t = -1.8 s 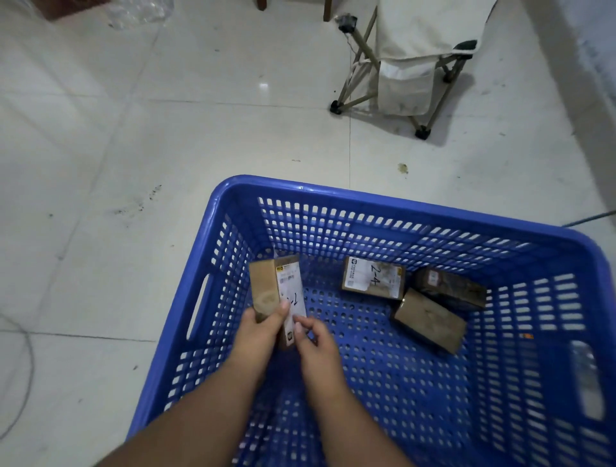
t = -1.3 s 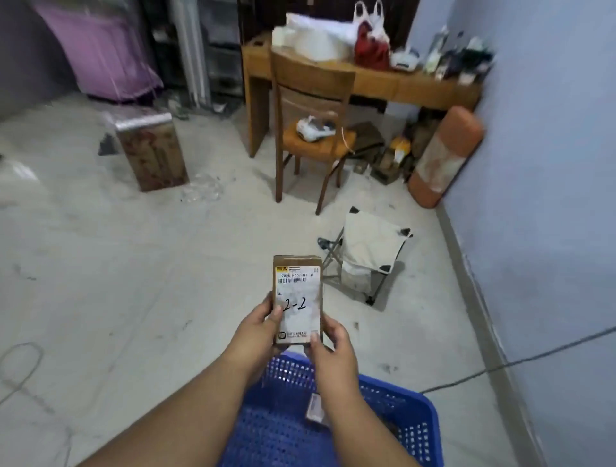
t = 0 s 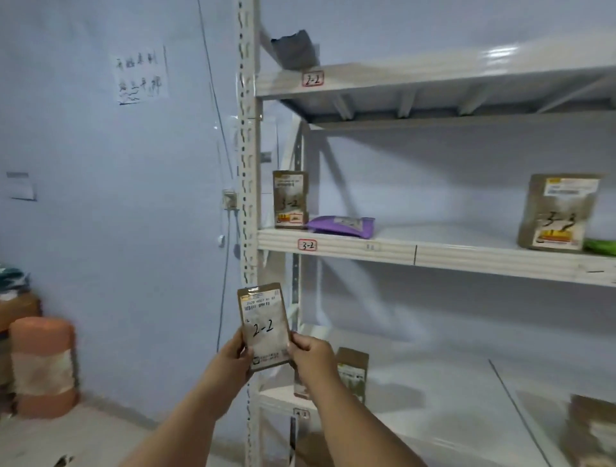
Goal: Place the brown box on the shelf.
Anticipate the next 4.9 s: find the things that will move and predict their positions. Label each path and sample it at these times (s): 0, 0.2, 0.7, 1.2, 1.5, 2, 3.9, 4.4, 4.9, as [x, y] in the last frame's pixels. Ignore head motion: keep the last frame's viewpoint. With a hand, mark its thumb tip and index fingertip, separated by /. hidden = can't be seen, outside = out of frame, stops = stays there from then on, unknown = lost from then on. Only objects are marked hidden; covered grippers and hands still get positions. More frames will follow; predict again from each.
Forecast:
brown box with white label marked 2-2: [265, 327] [321, 316] [422, 323] [404, 302] [377, 242] outside hidden hidden hidden
left hand: [250, 355]/[256, 327] [308, 344]/[315, 319] [406, 348]/[415, 325] [389, 321]/[391, 303] [355, 266]/[358, 248] outside outside outside outside
right hand: [283, 344]/[281, 331] [339, 334]/[334, 321] [441, 347]/[432, 332] [414, 322]/[411, 312] [385, 265]/[388, 251] outside [13, 342]/[18, 361] outside outside

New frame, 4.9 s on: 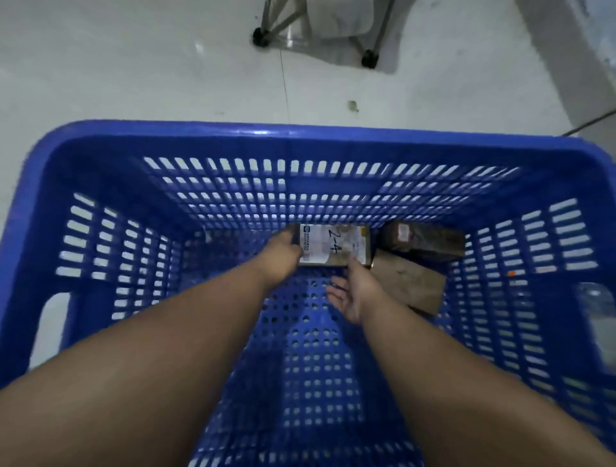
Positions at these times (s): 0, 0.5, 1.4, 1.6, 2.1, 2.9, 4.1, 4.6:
brown box with white label marked 2-4: [333, 245] [330, 257] hidden hidden hidden hidden hidden hidden
left hand: [298, 246]/[299, 226] [298, 260]/[294, 244] unknown
right hand: [348, 253]/[341, 271] [325, 268]/[322, 264] unknown

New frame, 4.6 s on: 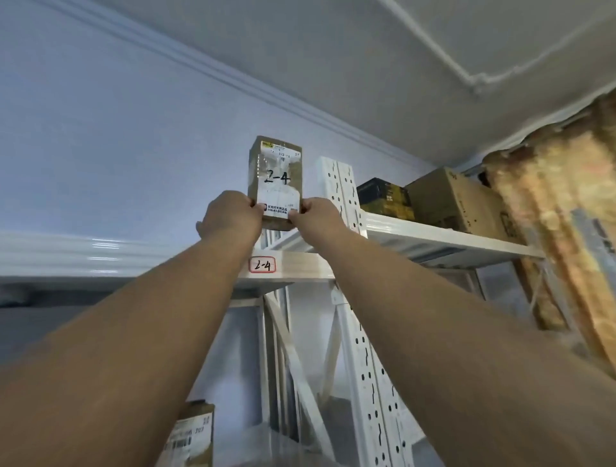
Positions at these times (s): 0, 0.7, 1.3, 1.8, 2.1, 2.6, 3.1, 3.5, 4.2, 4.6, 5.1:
brown box with white label marked 2-4: [276, 182] [283, 219] hidden hidden hidden hidden hidden hidden hidden hidden hidden
left hand: [260, 201]/[258, 213] [262, 230]/[244, 235] unknown
right hand: [290, 211]/[290, 216] [289, 238]/[307, 228] unknown

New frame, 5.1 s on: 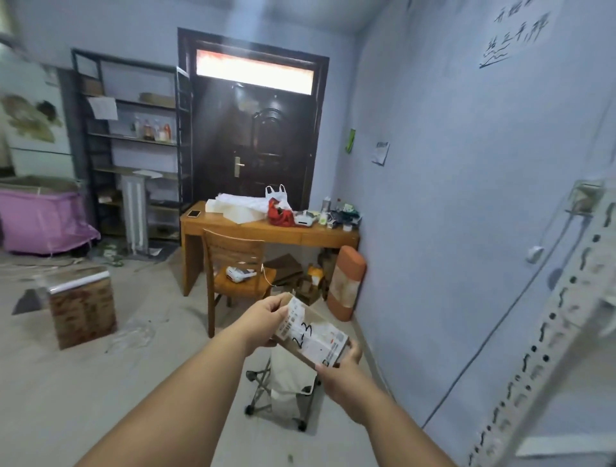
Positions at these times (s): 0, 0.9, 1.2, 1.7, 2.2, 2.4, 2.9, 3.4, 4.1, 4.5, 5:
brown box with white label marked 2-3: [308, 334] [417, 326] outside hidden hidden hidden hidden hidden hidden hidden hidden
left hand: [287, 306]/[296, 302] [400, 300]/[397, 291] outside unknown
right hand: [314, 367]/[346, 337] [400, 367]/[459, 335] outside unknown

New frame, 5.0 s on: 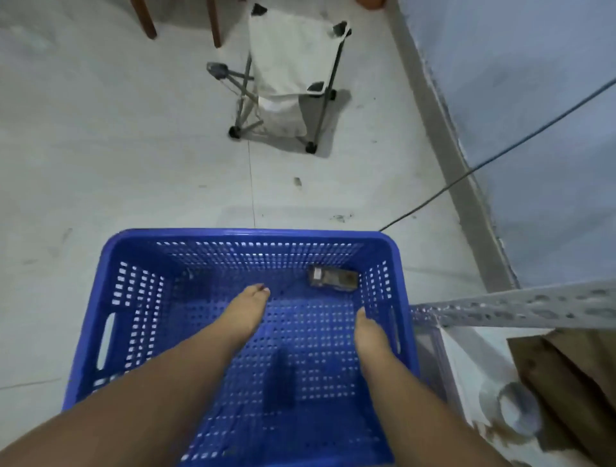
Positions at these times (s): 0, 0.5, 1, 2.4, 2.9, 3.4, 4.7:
brown box marked 2-4 with red and yellow print: [333, 278] [332, 277] [297, 311] hidden hidden hidden hidden
left hand: [266, 286]/[261, 281] [312, 270]/[309, 267] [260, 290]/[265, 302] unknown
right hand: [363, 310]/[363, 326] [352, 274]/[349, 283] [318, 311]/[321, 315] unknown

